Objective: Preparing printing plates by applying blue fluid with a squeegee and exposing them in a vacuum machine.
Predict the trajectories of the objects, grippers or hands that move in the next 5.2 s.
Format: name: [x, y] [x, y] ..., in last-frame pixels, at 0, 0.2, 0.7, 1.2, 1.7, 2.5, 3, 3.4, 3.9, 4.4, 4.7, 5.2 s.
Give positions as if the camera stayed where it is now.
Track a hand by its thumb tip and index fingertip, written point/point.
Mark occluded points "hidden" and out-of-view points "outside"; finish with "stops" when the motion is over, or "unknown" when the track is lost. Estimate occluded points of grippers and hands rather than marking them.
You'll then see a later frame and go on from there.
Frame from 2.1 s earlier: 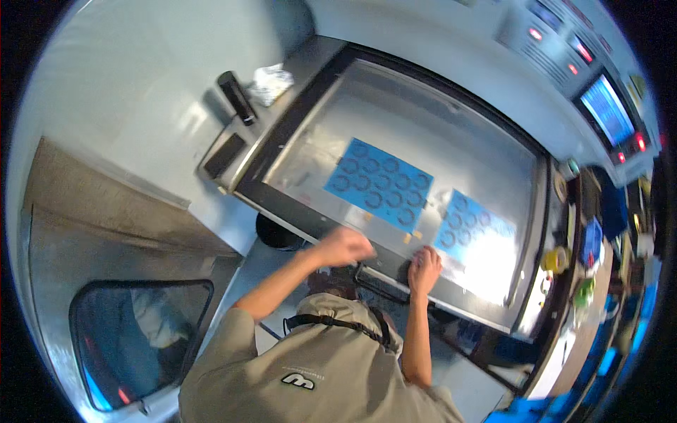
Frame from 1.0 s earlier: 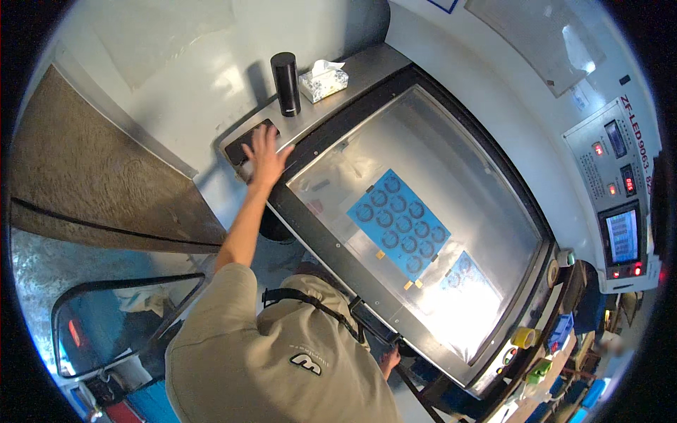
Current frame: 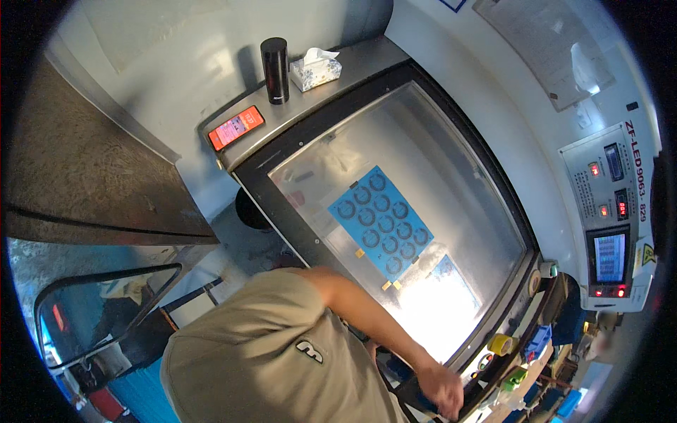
blue hand roller with black handle: hidden hidden hidden hidden hidden [397, 373] [406, 340] [405, 339] [439, 310] [427, 324] [466, 279] [413, 330]
left hand: [448, 415]/[443, 417] outside outside outside outside [374, 207]/[377, 192] [353, 207]/[354, 195] [382, 226]/[387, 210] [403, 249]/[413, 231] [367, 189]/[370, 169] unknown
right hand: [373, 293]/[379, 294] [369, 292]/[376, 293] [357, 283]/[364, 283] [371, 291]/[378, 292] [393, 333]/[398, 336] [433, 386]/[426, 387] [456, 339]/[445, 345] [451, 321]/[445, 330] [480, 305]/[475, 317] [451, 309]/[449, 315] [493, 271]/[491, 276] [443, 328]/[441, 332]

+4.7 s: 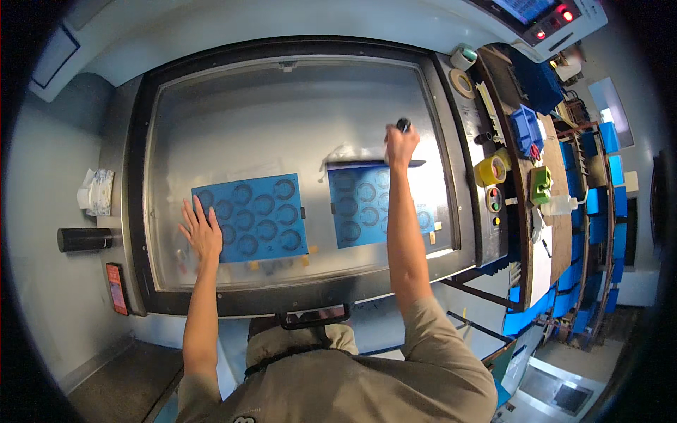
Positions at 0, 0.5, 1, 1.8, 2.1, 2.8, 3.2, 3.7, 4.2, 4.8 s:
blue hand roller with black handle: [374, 164] [380, 259] [238, 164] [246, 264] [240, 136] [365, 139] [381, 240] [386, 224] [243, 138] [372, 271]
right hand: [390, 127]/[394, 133] [404, 228]/[406, 233] [224, 160]/[239, 166] [240, 227]/[246, 236] [237, 124]/[245, 130] [362, 128]/[369, 133] [389, 203]/[395, 206] [399, 205]/[403, 214] [228, 134]/[243, 139] [382, 218]/[409, 196]

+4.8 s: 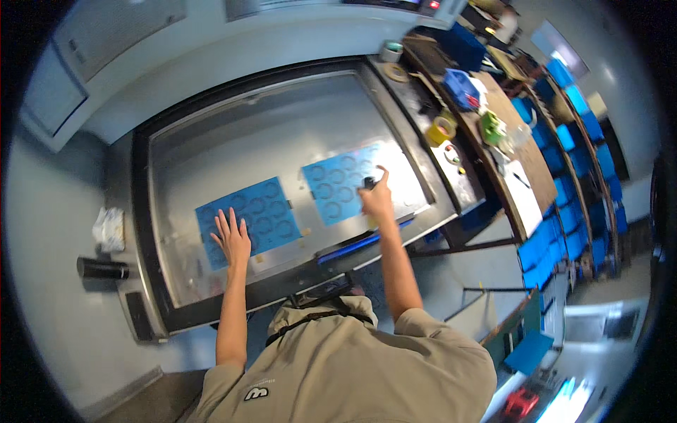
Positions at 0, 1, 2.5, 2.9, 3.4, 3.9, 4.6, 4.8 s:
blue hand roller with black handle: [365, 240] [444, 230] hidden hidden hidden hidden hidden hidden
black-framed transparent vacuum lid: [286, 185] [286, 157] hidden hidden hidden hidden hidden hidden
black-framed transparent vacuum lid: hidden hidden [281, 188] [263, 168] [241, 83] stops
left hand: [242, 222]/[230, 209] [291, 237]/[289, 228] [322, 302]/[321, 289] [336, 272]/[310, 260] [280, 27]/[248, 31] [256, 226]/[248, 208] [240, 254]/[226, 245] [234, 251]/[221, 244]
right hand: [360, 191]/[378, 169] [456, 193]/[459, 182] [340, 281]/[345, 289] [374, 271]/[366, 275] [299, 249]/[306, 235] [301, 237]/[298, 236] [279, 227]/[282, 223] [274, 229]/[272, 217]

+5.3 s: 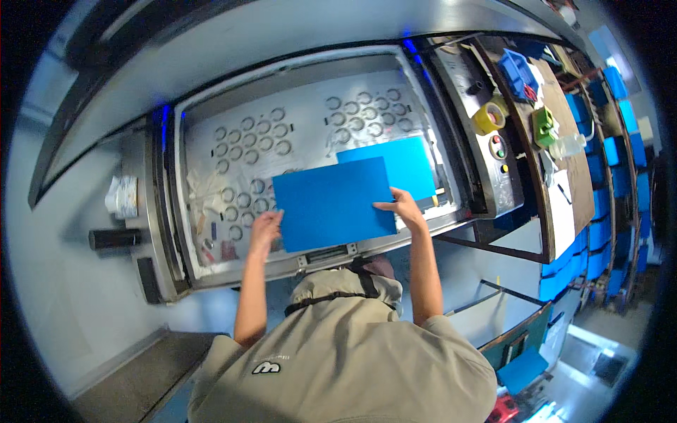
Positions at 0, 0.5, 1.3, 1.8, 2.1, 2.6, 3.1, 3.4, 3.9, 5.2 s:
blue printing plate: [333, 204] [380, 177] [390, 171] [424, 231] [503, 271] [521, 337] [525, 361] [524, 365] [522, 371] [522, 371]
blue printing plate: [404, 166] [400, 167] [392, 170] [428, 231] [509, 275] [523, 338] [525, 361] [524, 365] hidden hidden
left hand: [281, 213]/[279, 218] [344, 184]/[340, 190] [346, 182]/[341, 190] [377, 214]/[378, 209] [465, 244]/[469, 234] [510, 315]/[506, 310] [455, 264]/[448, 256] [433, 267]/[427, 261] [419, 266]/[412, 263] [386, 279]/[381, 277]
right hand: [376, 204]/[376, 194] [420, 164]/[426, 159] [425, 162]/[430, 141] [469, 238]/[473, 219] [531, 345]/[532, 295] [518, 347]/[518, 348] [520, 368]/[522, 369] [523, 372]/[526, 375] [488, 401]/[493, 400] [494, 315]/[490, 328]

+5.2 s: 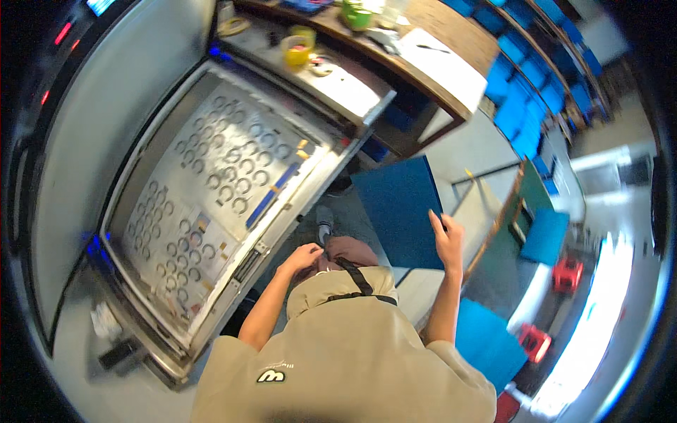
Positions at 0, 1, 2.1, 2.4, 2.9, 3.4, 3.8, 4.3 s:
blue printing plate: [402, 211] [274, 91] [243, 170] [242, 170] [234, 169] [237, 160] [247, 163] [241, 159]
blue printing plate: [402, 211] [291, 84] stops
left hand: [322, 251]/[320, 252] [220, 226]/[226, 223] [204, 195]/[206, 188] [202, 196]/[204, 188] [176, 181]/[174, 173] [148, 196]/[158, 189] [191, 186]/[192, 178] [202, 187]/[201, 181]
right hand: [432, 215]/[442, 230] [281, 72]/[298, 73] [260, 177]/[275, 154] [261, 176]/[276, 153] [280, 147]/[282, 129] [284, 100]/[280, 86] [302, 115]/[295, 98] [261, 163]/[270, 141]

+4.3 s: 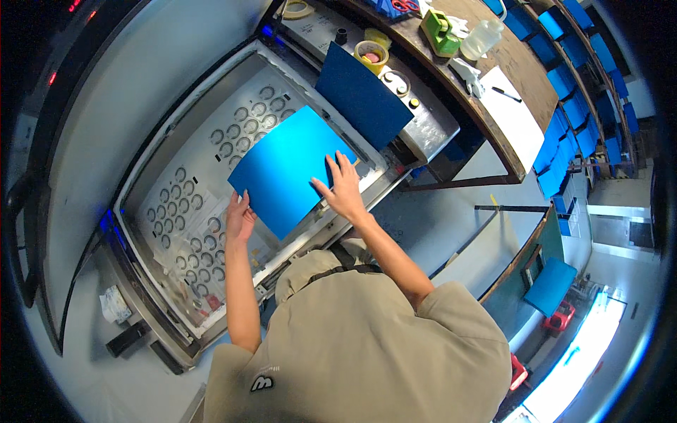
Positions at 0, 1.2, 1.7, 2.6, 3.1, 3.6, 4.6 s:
clear film with black ring patterns: [251, 122] [251, 122] [251, 122] [251, 122] [251, 122] [251, 125] [293, 173]
left hand: [244, 193]/[243, 185] [246, 194]/[245, 187] [251, 194]/[247, 188] [254, 193]/[249, 186] [251, 200]/[252, 205] [249, 131]/[234, 126] [332, 196]/[318, 168]
right hand: [316, 182]/[328, 158] [319, 185]/[327, 166] [317, 188]/[327, 166] [311, 196]/[328, 165] [311, 197]/[328, 166] [315, 201]/[350, 167] [332, 205]/[361, 167]

